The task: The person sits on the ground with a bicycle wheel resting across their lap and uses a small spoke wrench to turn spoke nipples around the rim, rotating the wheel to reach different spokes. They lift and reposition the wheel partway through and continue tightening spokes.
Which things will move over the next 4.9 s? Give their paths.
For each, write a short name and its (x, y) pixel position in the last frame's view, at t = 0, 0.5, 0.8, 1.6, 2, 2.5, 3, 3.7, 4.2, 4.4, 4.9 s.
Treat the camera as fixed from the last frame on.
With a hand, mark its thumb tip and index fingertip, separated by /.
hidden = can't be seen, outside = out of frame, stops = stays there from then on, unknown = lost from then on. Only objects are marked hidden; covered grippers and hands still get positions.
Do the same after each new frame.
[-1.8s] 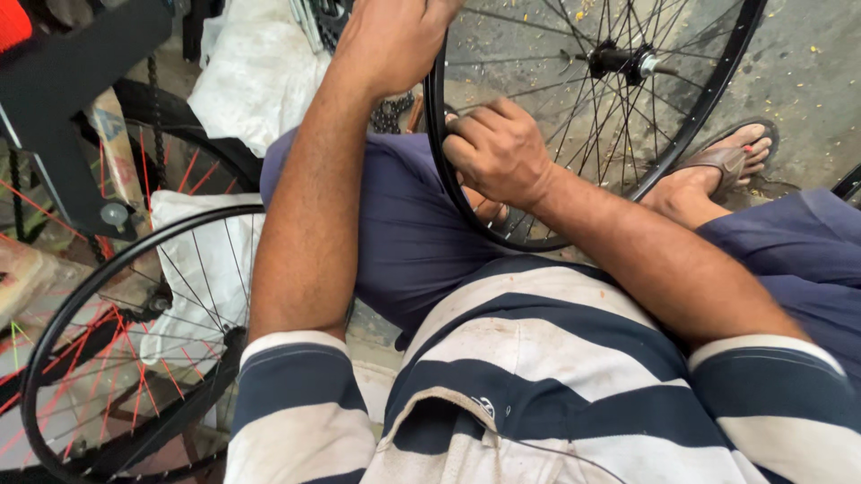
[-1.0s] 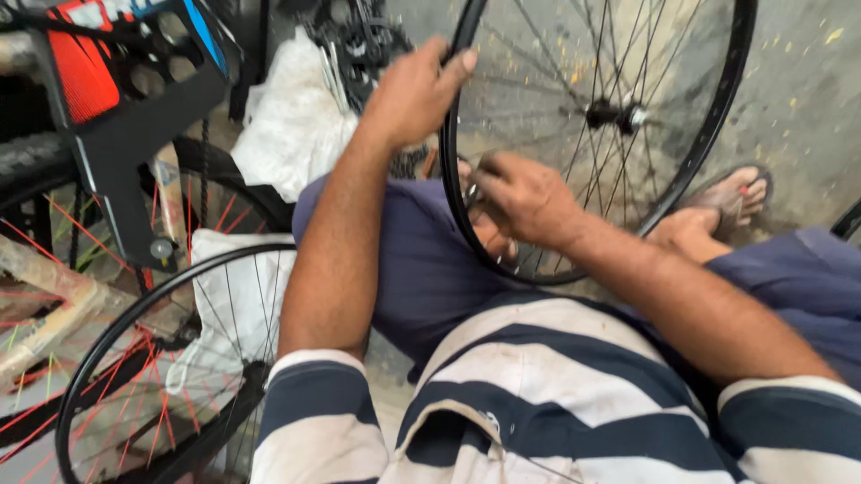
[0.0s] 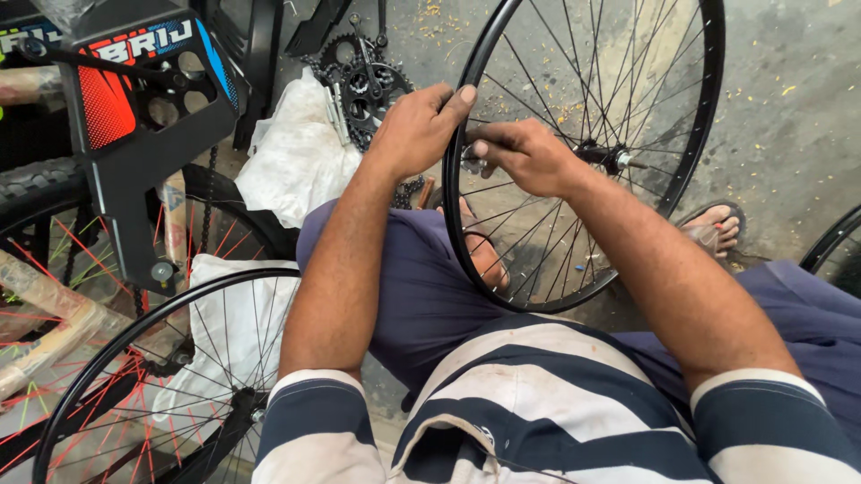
black spoked bicycle wheel: (592, 151) (589, 145) (592, 138) (592, 140) (590, 142) (585, 155) (574, 159) (574, 150) (609, 167) (655, 203) (728, 242)
small round metal spoke wrench: (472, 157) (467, 168) (473, 155) (471, 160) (470, 163) (496, 196) (487, 209) (460, 189) (532, 204) (708, 152) outside
left hand: (470, 91)/(447, 118) (475, 91)/(450, 116) (473, 92)/(448, 116) (473, 94)/(448, 118) (473, 93)/(443, 118) (468, 108)/(454, 94) (453, 97)/(452, 90) (464, 82)/(447, 62) (536, 105)/(519, 58) (643, 158)/(630, 90) (709, 301)/(743, 187)
right hand: (474, 159)/(465, 142) (468, 166)/(474, 155) (473, 176)/(487, 151) (467, 174)/(476, 164) (462, 183)/(464, 146) (496, 216)/(500, 190) (492, 230)/(488, 209) (463, 214)/(465, 204) (534, 208)/(532, 192) (721, 163)/(718, 148) outside

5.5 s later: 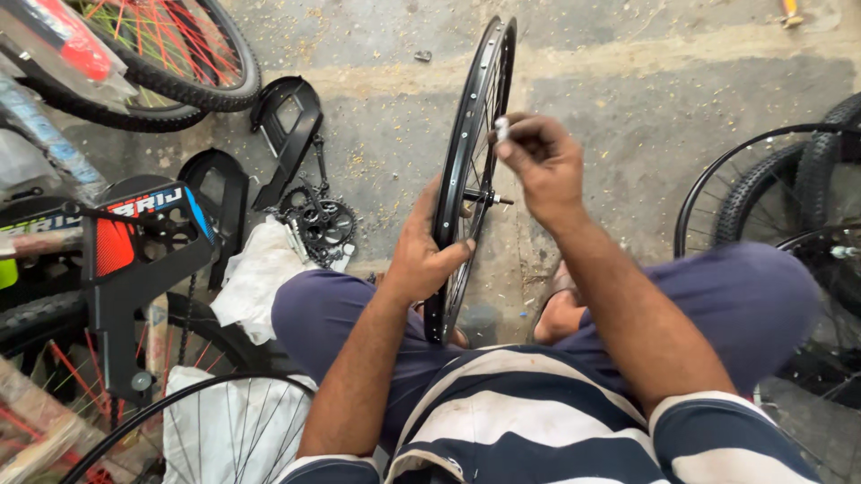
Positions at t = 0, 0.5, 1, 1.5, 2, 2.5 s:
black spoked bicycle wheel: (474, 188) (454, 167) (457, 167) (448, 159) (469, 144) (514, 30)
small round metal spoke wrench: (502, 130) (438, 158) (447, 145) (508, 167) (486, 240) (604, 154)
left hand: (468, 246)/(450, 174) (460, 255)/(414, 191) (461, 237)/(419, 167) (441, 202)/(414, 140) (454, 186)/(421, 119) (529, 166)/(590, 145)
right hand: (501, 146)/(508, 133) (446, 151)/(429, 148) (441, 155)/(446, 140) (503, 173)/(502, 162) (464, 244)/(472, 246) (569, 165)/(578, 154)

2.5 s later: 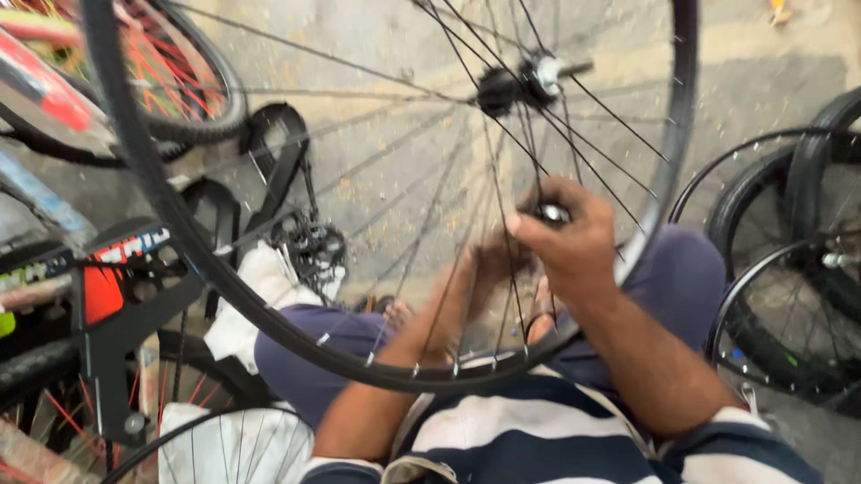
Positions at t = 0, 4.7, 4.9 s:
black spoked bicycle wheel: (222, 454) hidden (427, 217)
small round metal spoke wrench: (552, 212) hidden (539, 169)

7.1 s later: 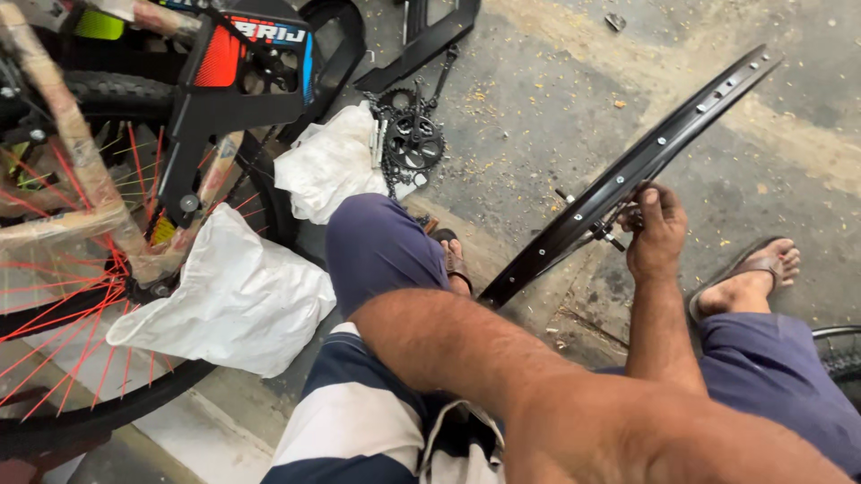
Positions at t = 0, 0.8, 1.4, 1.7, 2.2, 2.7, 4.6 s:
black spoked bicycle wheel: (612, 195) (592, 209) (589, 210) (579, 197) (560, 196) (541, 219) (532, 229)
small round metal spoke wrench: hidden hidden hidden hidden hidden (557, 219) (527, 232)
left hand: outside/(820, 462) outside/(773, 459) outside/(788, 392) (561, 216)/(563, 123) (497, 242)/(495, 174) (462, 176)/(447, 151) (449, 160)/(445, 170)
right hand: (651, 192)/(641, 187) (635, 192)/(628, 186) (613, 197)/(625, 185) (598, 186)/(602, 182) (598, 184)/(605, 178) (534, 223)/(551, 205) (529, 232)/(530, 228)

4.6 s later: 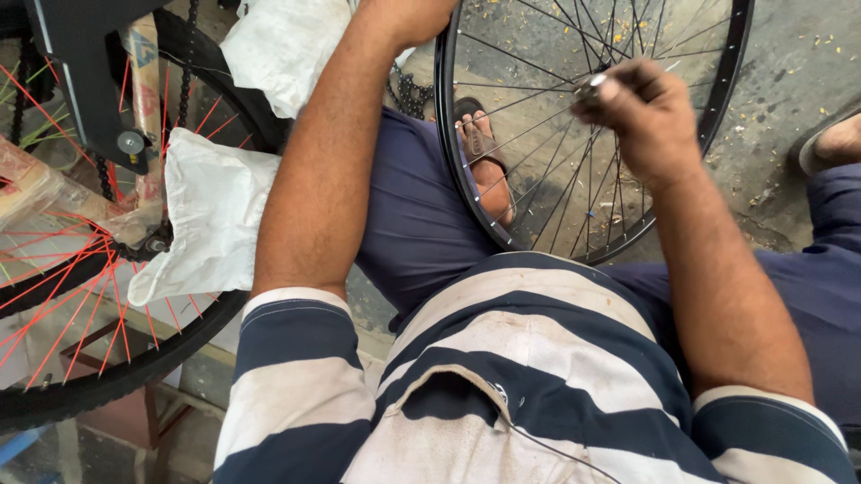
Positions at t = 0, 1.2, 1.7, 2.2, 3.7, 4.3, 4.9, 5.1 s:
black spoked bicycle wheel: (595, 78) (601, 76) (603, 79) (607, 80) (608, 78) (614, 79) stops
small round metal spoke wrench: (591, 91) (523, 119) (506, 106) (499, 104) (477, 102) stops
left hand: outside/(462, 4) outside outside outside outside outside outside outside
right hand: (594, 93)/(596, 84) (516, 141)/(526, 120) (504, 126)/(516, 105) (498, 128)/(505, 106) (480, 106)/(477, 84) (470, 107)/(474, 92) (468, 121)/(463, 93) (475, 127)/(469, 82)

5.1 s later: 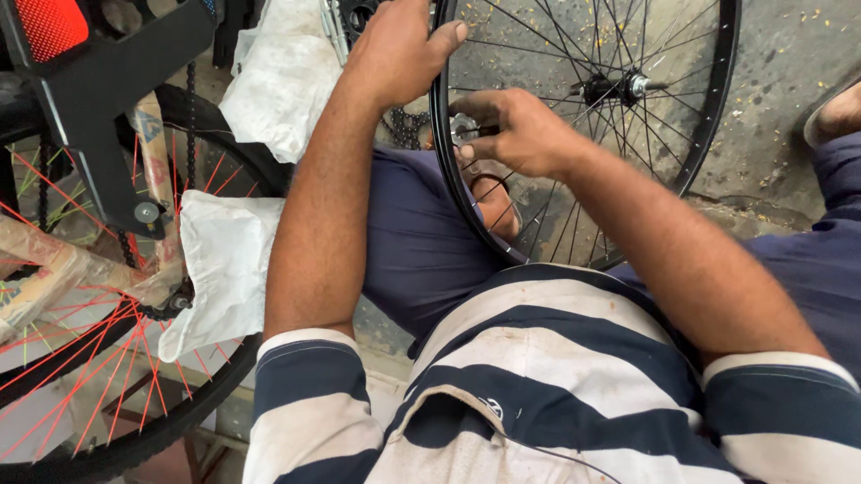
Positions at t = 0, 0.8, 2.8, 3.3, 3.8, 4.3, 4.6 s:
small round metal spoke wrench: (463, 129) (461, 135) (459, 150) (463, 149) (459, 154) (464, 153) (467, 150)
right hand: (467, 151)/(456, 109) (459, 156)/(460, 124) (476, 154)/(469, 138) (469, 170)/(456, 129) (465, 163)/(467, 143) (463, 166)/(461, 137) (471, 174)/(459, 133)

